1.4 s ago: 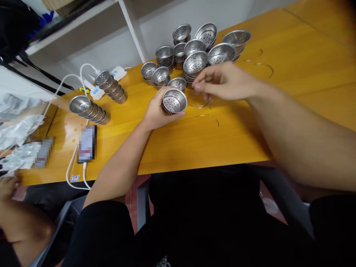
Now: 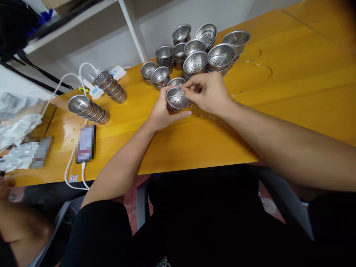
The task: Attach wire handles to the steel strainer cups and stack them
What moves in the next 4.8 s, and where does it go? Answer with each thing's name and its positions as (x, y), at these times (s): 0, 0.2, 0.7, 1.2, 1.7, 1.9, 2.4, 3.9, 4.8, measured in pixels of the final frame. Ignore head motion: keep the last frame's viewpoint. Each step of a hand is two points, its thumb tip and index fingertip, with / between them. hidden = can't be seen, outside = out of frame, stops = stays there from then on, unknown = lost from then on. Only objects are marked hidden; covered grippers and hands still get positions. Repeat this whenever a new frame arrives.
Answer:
steel strainer cup: (177, 99) (178, 99) (179, 100) (174, 100) (173, 99) (170, 97) (170, 96) (173, 94) (173, 85)
curved wire handle: (181, 90) (181, 90) (179, 95) (179, 100) (176, 99) (176, 95) hidden hidden hidden
left hand: (188, 114)/(176, 87) (188, 113)/(176, 86) (189, 113)/(178, 89) (186, 111)/(178, 89) (182, 111)/(176, 88) (178, 109)/(171, 86) (178, 109)/(171, 85) (177, 107)/(169, 85) (131, 80)/(116, 73)
right hand: (171, 93)/(179, 92) (170, 91)/(178, 93) (170, 93)/(179, 91) (175, 105)/(185, 97) (175, 102)/(180, 95) (179, 95)/(178, 96) (176, 110)/(169, 102) (175, 107)/(172, 93) (176, 113)/(173, 107)

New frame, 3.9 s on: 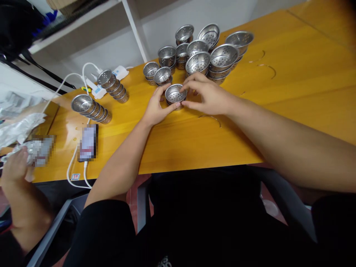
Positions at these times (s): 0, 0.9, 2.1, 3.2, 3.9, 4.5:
steel strainer cup: (176, 94) (175, 84) stops
steel strainer cup: (105, 78) (105, 78) (114, 84) (113, 77) (134, 86) (135, 89)
stack of steel strainer cups: (117, 90) (117, 90) (129, 97) (116, 97) stops
left hand: (179, 107)/(171, 85) (133, 79)/(118, 73) (129, 81)/(117, 83) (131, 73)/(111, 72) (148, 86)/(132, 82) (147, 88)/(134, 86)
right hand: (177, 107)/(174, 93) (178, 113)/(175, 107) (180, 113)/(177, 108) (179, 113)/(178, 109) (179, 113)/(178, 109) (176, 115)/(169, 101)

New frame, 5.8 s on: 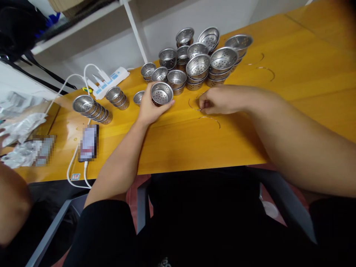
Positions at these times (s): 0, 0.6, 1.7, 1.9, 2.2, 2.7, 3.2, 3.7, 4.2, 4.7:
steel strainer cup: (161, 93) (160, 92) (178, 101) (180, 101) (181, 102) (177, 102) (178, 101) (175, 100) (174, 99) (164, 87)
curved wire handle: (196, 105) (195, 106) (183, 93) (182, 95) (182, 97) (183, 102) (181, 103) (180, 99) hidden hidden
left hand: (174, 104)/(161, 84) (172, 105)/(158, 83) (189, 120)/(178, 91) (192, 119)/(180, 91) (191, 121)/(181, 92) (184, 112)/(183, 97) (188, 116)/(182, 94) (184, 113)/(177, 90) (181, 114)/(176, 89) (172, 98)/(159, 79)
right hand: (205, 110)/(202, 113) (202, 114)/(204, 114) (176, 93)/(177, 93) (176, 93)/(175, 91) (173, 99)/(175, 91) (177, 103)/(178, 101) (175, 102)/(181, 99) (175, 99)/(179, 96) (180, 110)/(173, 105) (188, 104)/(186, 106)

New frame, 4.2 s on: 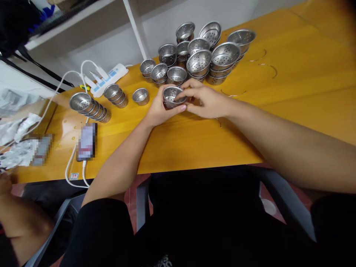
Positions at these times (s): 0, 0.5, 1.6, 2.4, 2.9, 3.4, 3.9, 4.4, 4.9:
steel strainer cup: (174, 97) (164, 84) (177, 67) stops
steel strainer cup: (141, 96) (141, 96) (141, 96) (141, 90) (154, 88) (161, 92) (165, 92) stops
curved wire handle: hidden hidden hidden hidden hidden hidden hidden (196, 117) (192, 111)
left hand: (181, 112)/(176, 87) (172, 96)/(159, 77) (179, 80)/(166, 60) (152, 95)/(134, 79) (165, 94)/(149, 79) (174, 101)/(159, 77) (168, 107)/(159, 81) (170, 108)/(162, 83) (171, 109)/(164, 83)
right hand: (180, 108)/(173, 103) (188, 102)/(186, 104) (190, 103)/(188, 104) (208, 112)/(207, 112) (204, 118)/(210, 112) (203, 105)/(204, 104) (209, 102)/(210, 99) (206, 115)/(203, 115) (203, 119)/(204, 117)

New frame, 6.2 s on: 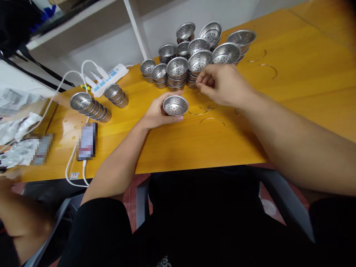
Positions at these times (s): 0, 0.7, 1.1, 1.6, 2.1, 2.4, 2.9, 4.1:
steel strainer cup: (175, 105) (174, 102) (172, 97) (174, 94) (172, 98) (170, 97) (172, 98) (176, 98)
curved wire handle: (196, 87) (191, 88) (188, 82) (189, 81) (189, 82) (188, 82) (191, 83) (182, 90)
left hand: (181, 121)/(179, 95) (183, 117)/(175, 90) (182, 109)/(172, 86) (177, 110)/(171, 84) (181, 113)/(173, 87) (181, 111)/(171, 88) (182, 114)/(173, 89) (187, 113)/(177, 88)
right hand: (197, 87)/(195, 88) (189, 91)/(189, 93) (185, 84)/(186, 87) (184, 82)/(193, 84) (189, 84)/(189, 84) (189, 83)/(186, 83) (186, 85)/(190, 87) (172, 92)/(184, 94)

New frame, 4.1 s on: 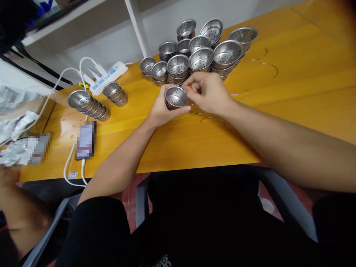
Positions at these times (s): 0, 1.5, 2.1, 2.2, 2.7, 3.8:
steel strainer cup: (176, 97) (175, 97) (173, 96) (172, 95) (172, 94) (144, 68)
curved wire handle: (182, 88) (178, 97) (177, 94) (178, 95) hidden hidden
left hand: (187, 112)/(177, 86) (184, 112)/(178, 89) (182, 111)/(174, 85) (181, 110)/(172, 83) (179, 111)/(171, 82) (155, 74)/(138, 59)
right hand: (172, 91)/(184, 92) (172, 102)/(184, 96) (173, 97)/(176, 95) (174, 97)/(175, 89) (178, 99)/(169, 100) (179, 98)/(174, 95)

